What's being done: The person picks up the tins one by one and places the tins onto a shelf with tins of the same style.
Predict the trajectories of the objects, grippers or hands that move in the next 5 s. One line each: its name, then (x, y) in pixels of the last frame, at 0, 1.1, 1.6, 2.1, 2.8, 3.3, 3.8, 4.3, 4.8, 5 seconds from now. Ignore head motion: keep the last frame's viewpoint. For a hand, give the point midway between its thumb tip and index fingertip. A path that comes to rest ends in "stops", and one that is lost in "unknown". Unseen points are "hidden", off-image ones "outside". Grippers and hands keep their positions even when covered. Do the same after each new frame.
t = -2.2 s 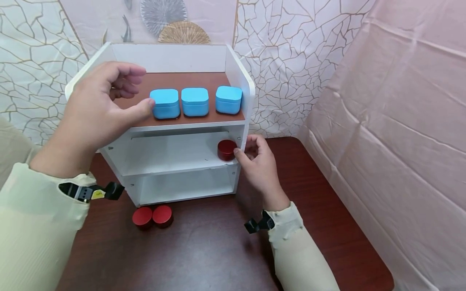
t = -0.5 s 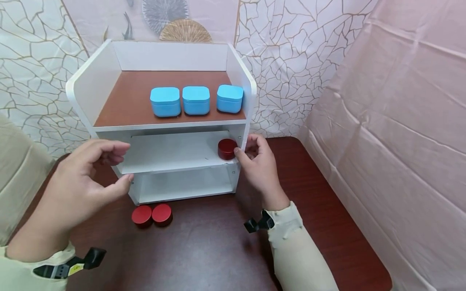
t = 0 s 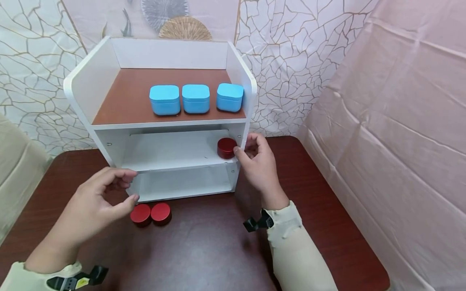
left hand: (144, 187) (143, 199) (147, 205) (149, 209) (150, 212) stops

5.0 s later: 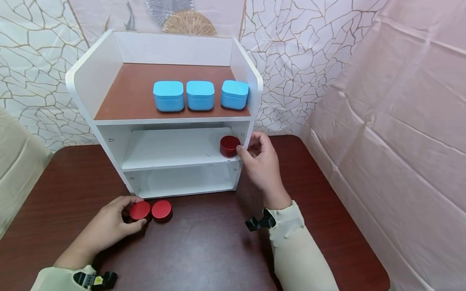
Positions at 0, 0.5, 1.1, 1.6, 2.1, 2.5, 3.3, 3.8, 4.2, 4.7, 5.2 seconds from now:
round red tin: (140, 212) (138, 210) (144, 207) (152, 200) (157, 190) (172, 176) (191, 158) (200, 150) (204, 146) stops
left hand: (150, 211) (149, 208) (156, 207) (163, 200) (168, 189) (182, 176) (200, 159) (209, 152) (212, 148) (213, 148) (209, 145)

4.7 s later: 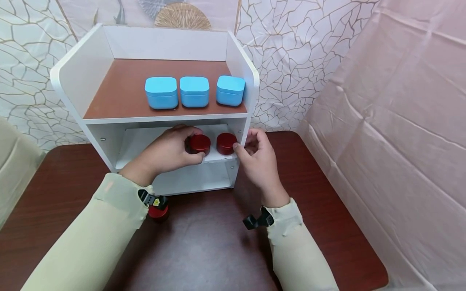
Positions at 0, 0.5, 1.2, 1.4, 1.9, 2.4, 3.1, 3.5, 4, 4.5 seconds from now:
left hand: (209, 146) (205, 143) (192, 147) (189, 152) (179, 169) (177, 185) (171, 199) (167, 203) (169, 205) (170, 207)

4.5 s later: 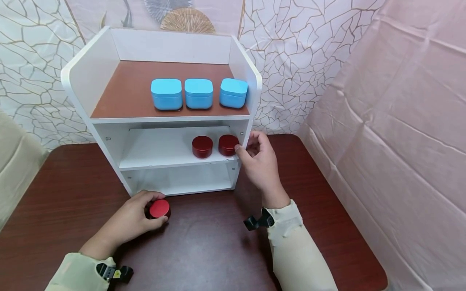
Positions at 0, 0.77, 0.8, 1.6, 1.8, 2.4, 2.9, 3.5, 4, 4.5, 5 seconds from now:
round red tin: (159, 210) (159, 209) (159, 209) (159, 209) (159, 209) (160, 206) (163, 203) (167, 179) (170, 163) (174, 152) (176, 147)
left hand: (172, 207) (170, 209) (170, 209) (168, 209) (168, 209) (169, 206) (173, 203) (176, 181) (180, 166) (183, 154) (186, 149)

